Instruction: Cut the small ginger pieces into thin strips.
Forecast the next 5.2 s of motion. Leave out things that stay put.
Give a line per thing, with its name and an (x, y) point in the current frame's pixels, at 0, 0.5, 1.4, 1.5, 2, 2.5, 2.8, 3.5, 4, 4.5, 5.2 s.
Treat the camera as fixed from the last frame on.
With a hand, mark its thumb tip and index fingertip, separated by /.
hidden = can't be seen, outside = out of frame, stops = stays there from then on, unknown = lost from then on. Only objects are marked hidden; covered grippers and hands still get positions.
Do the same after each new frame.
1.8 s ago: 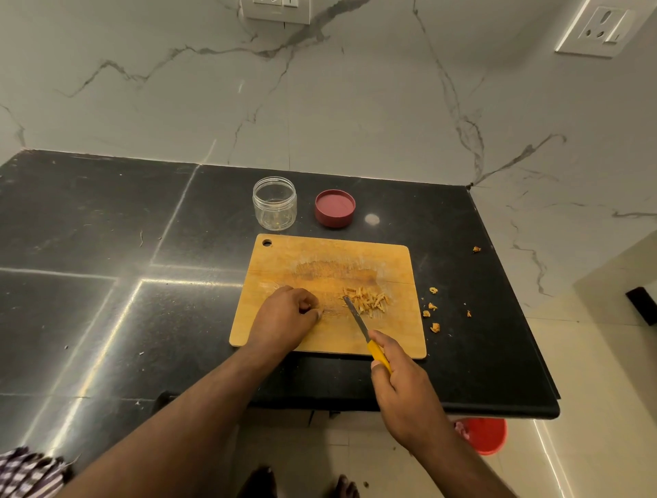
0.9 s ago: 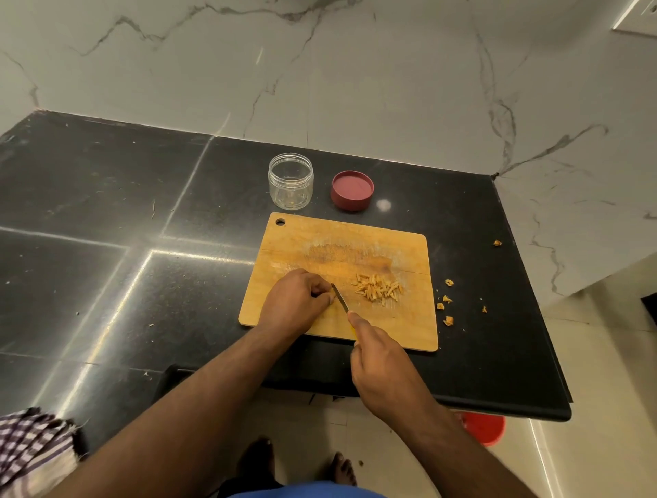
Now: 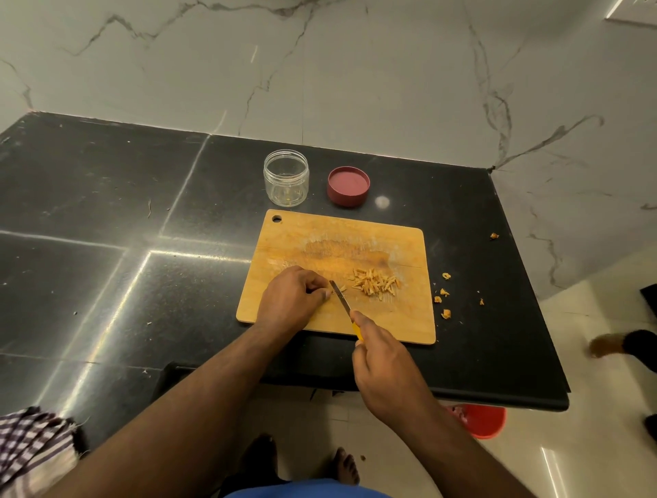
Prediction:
yellow-handled knife: (352, 319) (351, 318) (368, 320) (368, 319) (352, 319) (345, 312) (341, 312) (356, 328) (370, 332) (380, 318) (346, 315)
right hand: (355, 336)/(351, 300) (354, 335)/(350, 299) (372, 346)/(365, 310) (371, 343)/(367, 305) (355, 339)/(350, 303) (351, 339)/(343, 302) (348, 339)/(340, 301) (362, 356)/(354, 316) (378, 349)/(375, 310) (383, 341)/(381, 302) (349, 343)/(344, 302)

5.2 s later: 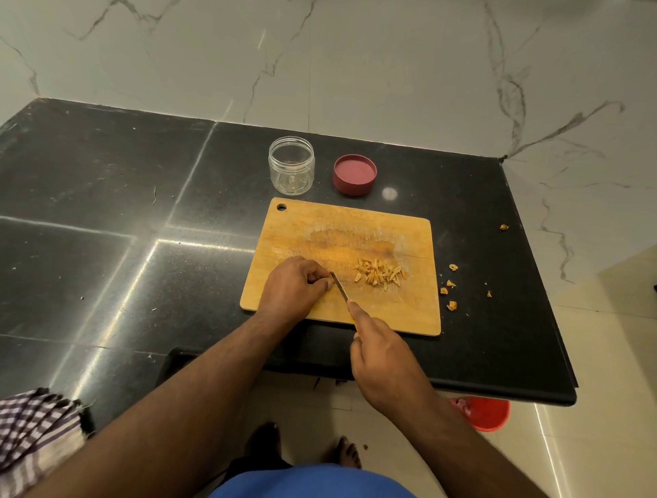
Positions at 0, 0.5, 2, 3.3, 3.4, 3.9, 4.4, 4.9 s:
yellow-handled knife: (350, 304) (343, 298) (388, 314) (346, 304) (347, 306) (359, 311) (350, 305) (345, 303)
right hand: (353, 331)/(349, 291) (351, 329)/(343, 287) (386, 333)/(384, 295) (351, 333)/(345, 294) (353, 337)/(347, 297) (363, 332)/(359, 293) (354, 332)/(350, 292) (350, 334)/(344, 297)

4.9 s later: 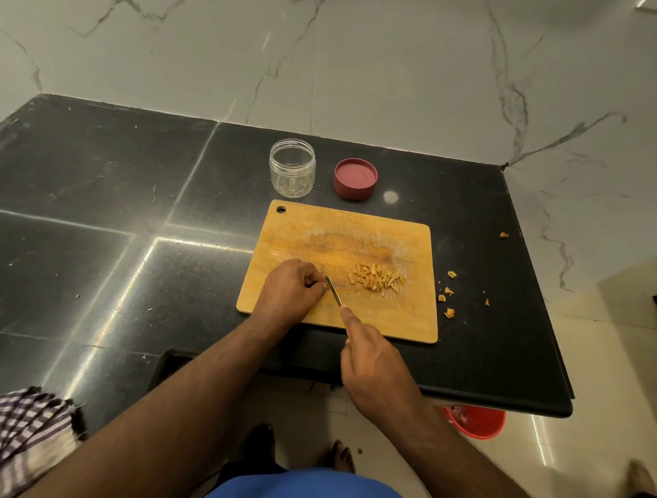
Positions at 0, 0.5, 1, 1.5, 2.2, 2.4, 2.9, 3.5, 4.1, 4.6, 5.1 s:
yellow-handled knife: (342, 308) (338, 304) (368, 309) (364, 312) (337, 306) (347, 326) (346, 314) (338, 306) (361, 319) (342, 316) (379, 319)
left hand: (323, 281)/(322, 279) (321, 280)/(320, 279) (323, 281)/(321, 279) (320, 282)/(320, 280) (321, 280)/(320, 281) (321, 280)/(320, 281) (320, 281)/(322, 281) (322, 283)/(328, 276) (319, 282)/(331, 280) (306, 265)/(311, 258) (308, 267)/(314, 260)
right hand: (346, 340)/(340, 302) (342, 334)/(336, 295) (368, 338)/(366, 296) (363, 337)/(362, 297) (341, 340)/(337, 298) (350, 358)/(348, 315) (350, 343)/(346, 302) (347, 341)/(341, 299) (371, 351)/(365, 308) (351, 346)/(345, 308) (382, 346)/(379, 310)

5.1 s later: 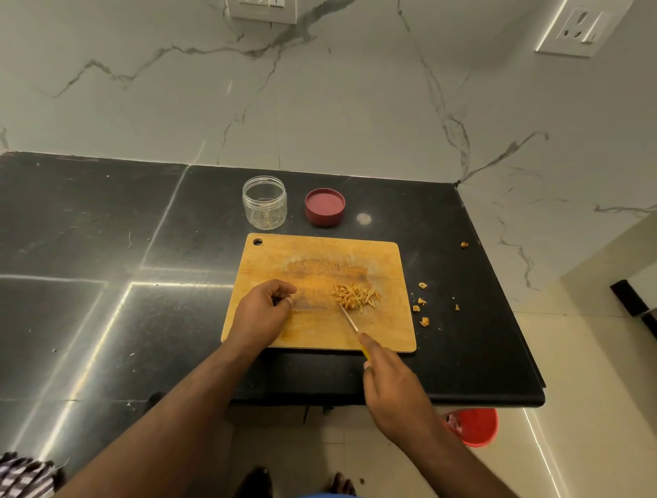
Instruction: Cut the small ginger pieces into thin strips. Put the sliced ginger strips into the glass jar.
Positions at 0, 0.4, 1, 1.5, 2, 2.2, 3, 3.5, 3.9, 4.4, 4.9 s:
yellow-handled knife: (358, 334) (345, 326) (319, 270) (318, 245) (332, 249) stops
clear glass jar: (265, 203) (265, 203) (265, 203) (265, 203) (265, 203) (265, 203) (279, 203) (282, 246) (302, 262) (293, 276) (296, 276)
left hand: (289, 293)/(294, 286) (293, 287)/(300, 281) (272, 281)/(275, 281) (283, 278)/(291, 270) (288, 277)/(289, 270) (287, 277)/(289, 277) (274, 264)/(274, 267) (247, 232)/(290, 241) (267, 245)/(303, 258) (268, 258)/(303, 267) (270, 258)/(305, 268)
right hand: (365, 359)/(359, 325) (359, 341)/(350, 319) (348, 289)/(335, 272) (344, 260)/(332, 250) (297, 224)/(286, 195) (286, 227)/(265, 193) (283, 232)/(272, 202) (280, 262)/(276, 245) (373, 248)/(368, 232) (373, 296)/(364, 281) (335, 294)/(332, 272)

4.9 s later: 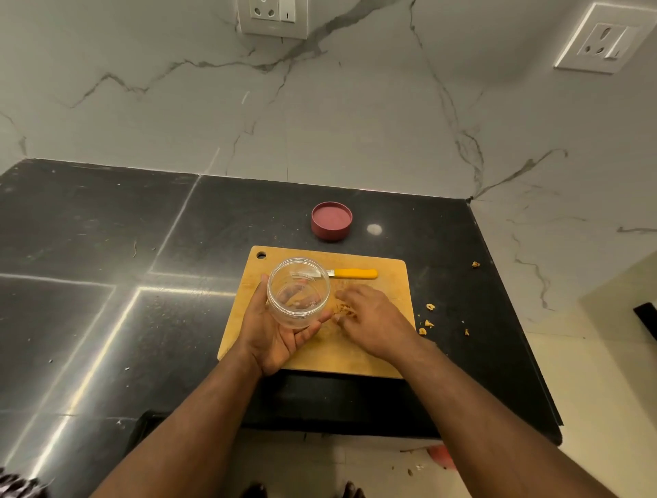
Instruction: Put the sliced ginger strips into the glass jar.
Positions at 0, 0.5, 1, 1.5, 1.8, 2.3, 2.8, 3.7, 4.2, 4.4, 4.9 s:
clear glass jar: (298, 293) (301, 293) (306, 296) stops
pile of thin ginger strips: (347, 310) (353, 313) (350, 317) (350, 316) (352, 313) (357, 269) (307, 302) stops
right hand: (337, 314)/(334, 290) (347, 317)/(349, 291) (348, 327)/(337, 306) (347, 323)/(340, 315) (352, 314)/(342, 309) (348, 268)/(339, 252) (314, 273)/(299, 264) (348, 311)/(337, 293) (356, 327)/(344, 308) (362, 338)/(344, 313) (360, 343)/(346, 328)

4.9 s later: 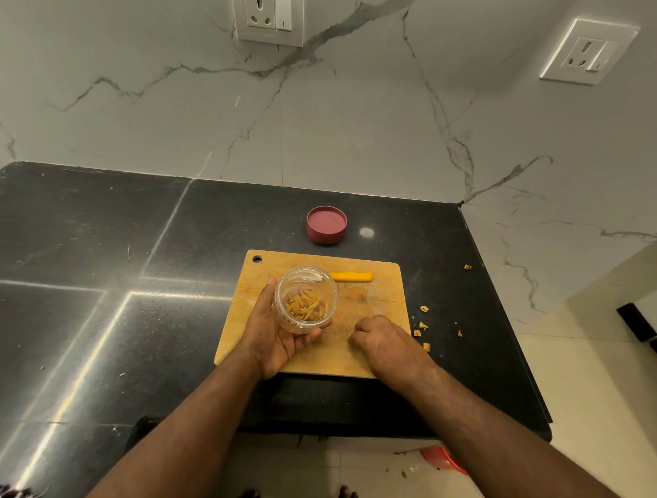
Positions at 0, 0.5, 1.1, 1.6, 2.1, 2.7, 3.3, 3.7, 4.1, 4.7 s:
clear glass jar: (306, 300) (307, 299) (280, 286) (254, 288) (302, 303) (284, 295) (275, 295) (275, 295) (273, 297) (278, 306)
maroon jar lid: (326, 224) (326, 224) (326, 224) (326, 224) (326, 224) (326, 224) (323, 221) (319, 224) (285, 255) (288, 297)
pile of thin ginger strips: (305, 305) (306, 304) (283, 292) (258, 292) (302, 307) (286, 299) (274, 299) (275, 299) (274, 300) (271, 318)
left hand: (276, 278)/(310, 290) (277, 278)/(311, 292) (258, 271)/(295, 282) (231, 277)/(272, 283) (270, 281)/(308, 299) (254, 274)/(293, 289) (243, 275)/(283, 288) (242, 276)/(282, 289) (238, 273)/(286, 292) (254, 278)/(289, 294)
right hand: (357, 346)/(343, 331) (361, 282)/(354, 270) (378, 323)/(367, 314) (374, 344)/(358, 340) (337, 273)/(332, 259) (318, 244)/(312, 228) (328, 238)/(337, 212) (328, 235)/(329, 229) (313, 280)/(308, 272) (290, 336)/(273, 256)

